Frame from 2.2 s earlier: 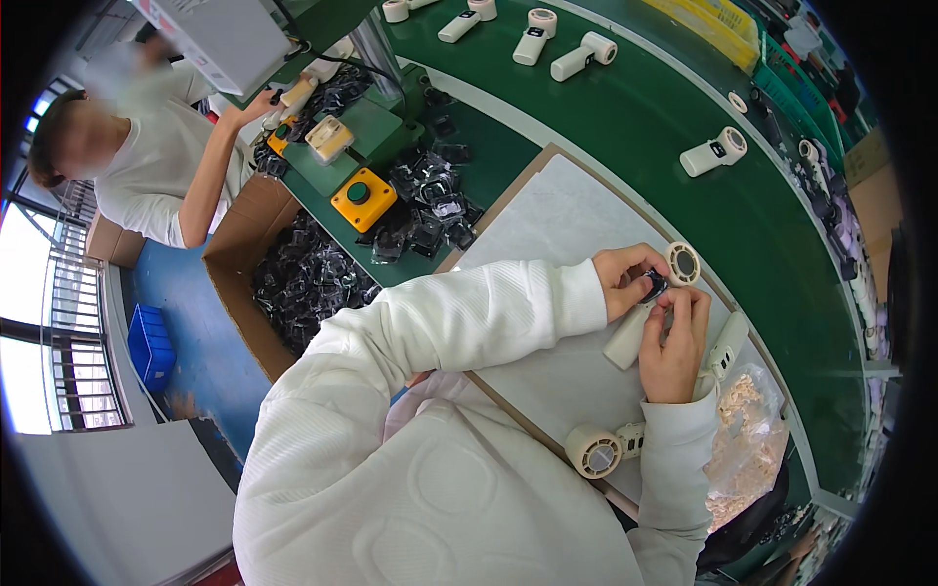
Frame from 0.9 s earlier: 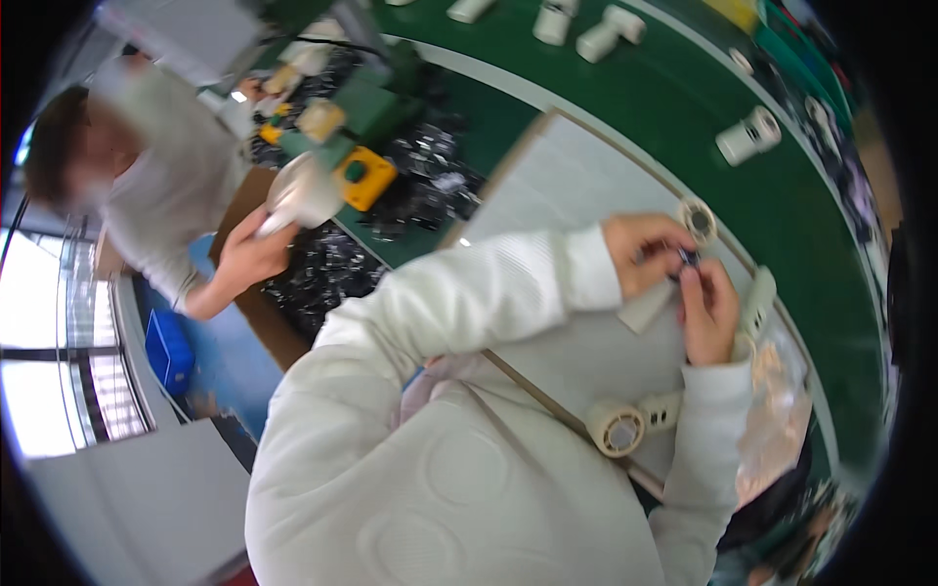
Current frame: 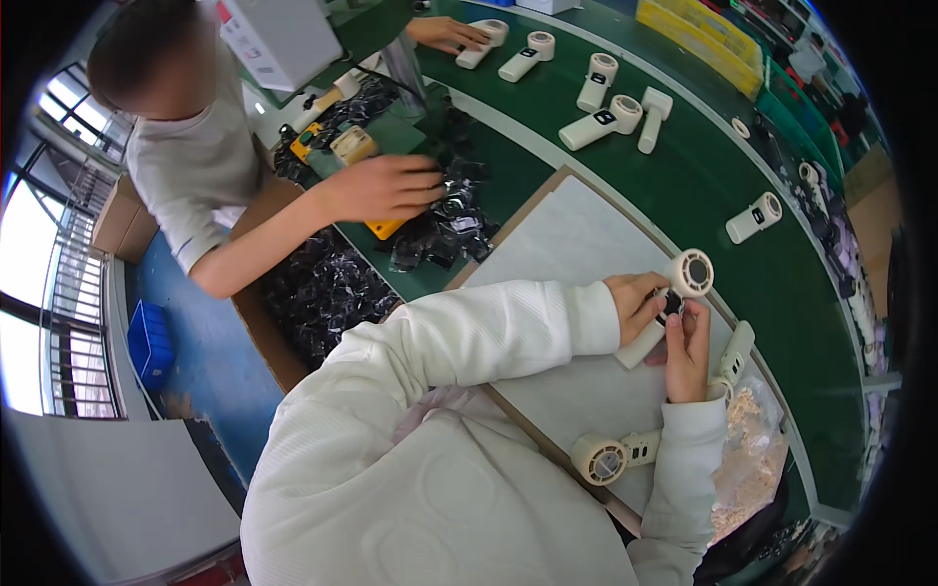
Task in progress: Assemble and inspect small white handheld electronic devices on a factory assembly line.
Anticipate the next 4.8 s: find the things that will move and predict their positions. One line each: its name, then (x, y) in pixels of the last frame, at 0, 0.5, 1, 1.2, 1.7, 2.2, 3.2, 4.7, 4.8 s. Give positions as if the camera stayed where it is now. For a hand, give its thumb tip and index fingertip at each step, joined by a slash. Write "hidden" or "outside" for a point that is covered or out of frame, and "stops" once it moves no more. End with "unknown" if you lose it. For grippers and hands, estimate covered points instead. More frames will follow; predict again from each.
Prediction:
white handheld fan: (667, 308) (687, 297) (706, 293) (710, 287) (683, 275) (681, 279) (302, 120) hidden hidden
black display cover: (671, 303) (685, 304) (686, 299) (692, 293) (676, 287) (677, 287) hidden hidden hidden
left hand: (654, 312)/(659, 293) (665, 311)/(683, 280) (677, 308)/(691, 285) (681, 302)/(694, 282) (663, 287)/(669, 264) (657, 306)/(668, 271) (313, 126)/(307, 115) (684, 289)/(707, 271) (708, 263)/(719, 236)
right hand: (672, 320)/(676, 305) (681, 319)/(695, 292) (692, 321)/(702, 292) (699, 313)/(708, 285) (672, 297)/(687, 262) (678, 305)/(687, 278) (676, 335)/(670, 304) (716, 388)/(721, 381) (715, 385)/(719, 384)

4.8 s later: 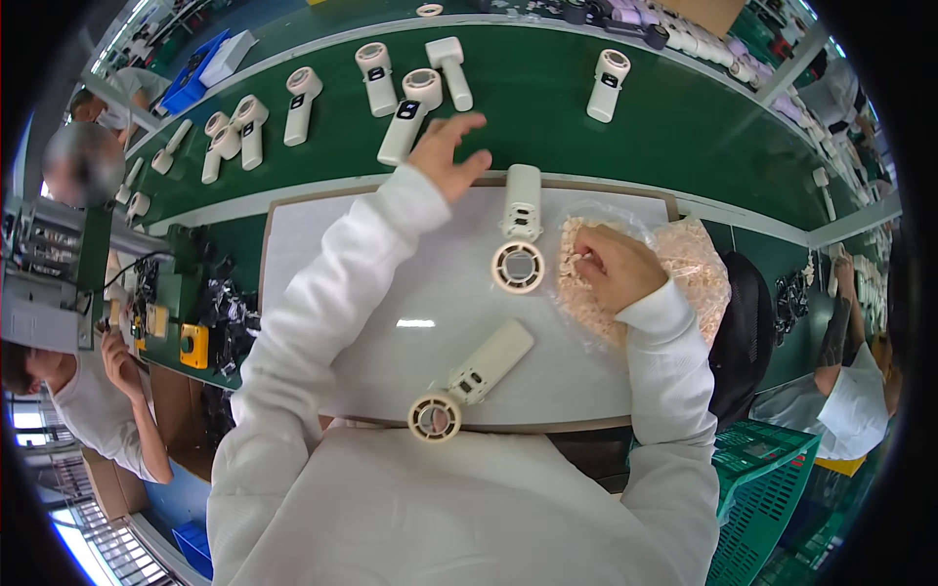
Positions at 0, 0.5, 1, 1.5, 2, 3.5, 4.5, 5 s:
white handheld fan: (230, 138) (230, 138) (230, 138) (257, 115) (247, 133) (318, 297) (337, 289) (311, 217)
black display cover: hidden hidden hidden hidden hidden (280, 269) (341, 283) (325, 218)
left hand: (484, 160)/(478, 124) (489, 132)/(495, 112) (453, 138)/(446, 102) (263, 138)/(245, 133) (242, 154)/(232, 129) (285, 286)/(285, 260) (323, 295)/(321, 283) (310, 248)/(292, 213)
right hand: (586, 262)/(590, 258) (597, 243)/(597, 241) (596, 230)/(591, 232) (602, 224)/(593, 218) (639, 193)/(640, 187) (330, 273)/(327, 266) (360, 286)/(360, 275) (320, 232)/(312, 205)

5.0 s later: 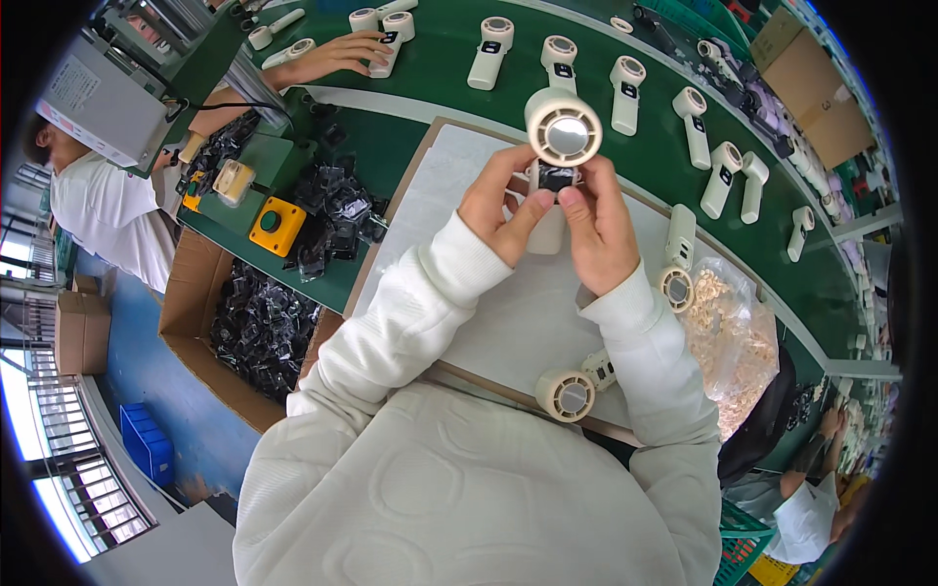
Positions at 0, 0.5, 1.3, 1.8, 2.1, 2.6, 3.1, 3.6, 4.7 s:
white handheld fan: (555, 173) (582, 153) (581, 169) (585, 178) (585, 172) (539, 85) (623, 90) stops
black display cover: (555, 179) (584, 162) (583, 179) (593, 181) (590, 176) (543, 82) (625, 85) stops
pair of white handheld fans: hidden hidden hidden (358, 46) (358, 46) (358, 46) (338, 51) (423, 23) (400, 83)
left hand: (540, 201)/(540, 157) (562, 192)/(566, 152) (566, 177)/(561, 161) (539, 176)/(546, 160) (551, 187)/(553, 159) (513, 95)/(506, 82) (380, 52)/(361, 36) (393, 47)/(395, 27) (391, 131)/(371, 87)
right hand: (565, 195)/(564, 163) (583, 187)/(585, 154) (570, 188)/(570, 157) (555, 205)/(566, 159) (557, 205)/(567, 158) (546, 226)/(556, 173) (545, 229)/(541, 195) (542, 223)/(537, 197) (549, 255)/(535, 229)

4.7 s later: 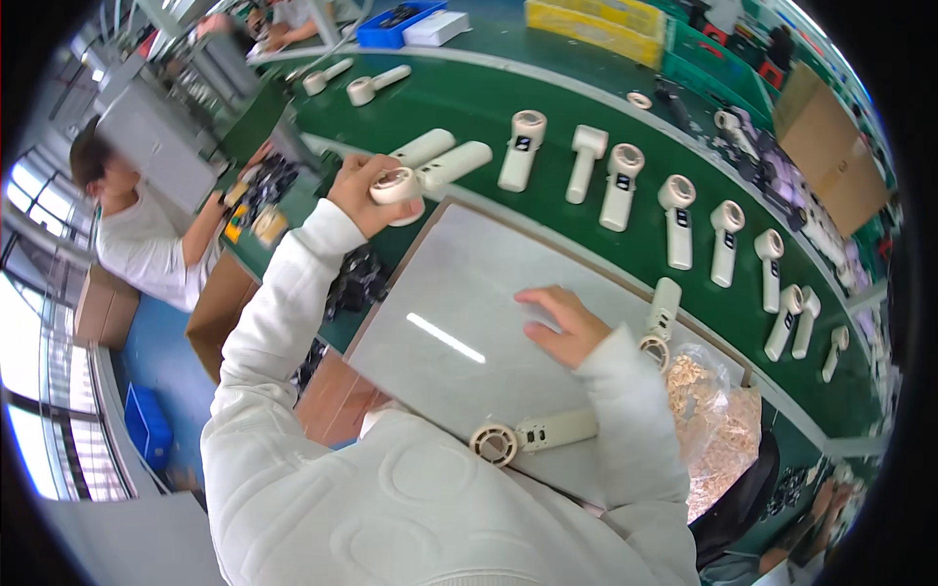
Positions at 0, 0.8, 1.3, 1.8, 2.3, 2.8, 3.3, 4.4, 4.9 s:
pair of white handheld fans: (422, 168) (326, 291) (333, 286) (341, 278) (331, 276) (326, 271) hidden (319, 258) (322, 251)
white handheld fan without display cover: (533, 435) (477, 422) (488, 374) (462, 351) (448, 345) (444, 341) (443, 335) (435, 323) (432, 317)
left hand: (412, 209)/(400, 166) (367, 344)/(352, 297) (388, 335)/(378, 290) (385, 327)/(378, 283) (375, 325)/(363, 286) (372, 320)/(359, 281) unknown
right hand: (532, 333)/(523, 310) (468, 436)/(446, 415) (482, 359)/(469, 318) (463, 356)/(447, 312) (452, 352)/(432, 310) (439, 361)/(428, 306) (436, 361)/(424, 301) (442, 346)/(412, 293) (440, 340)/(404, 292)

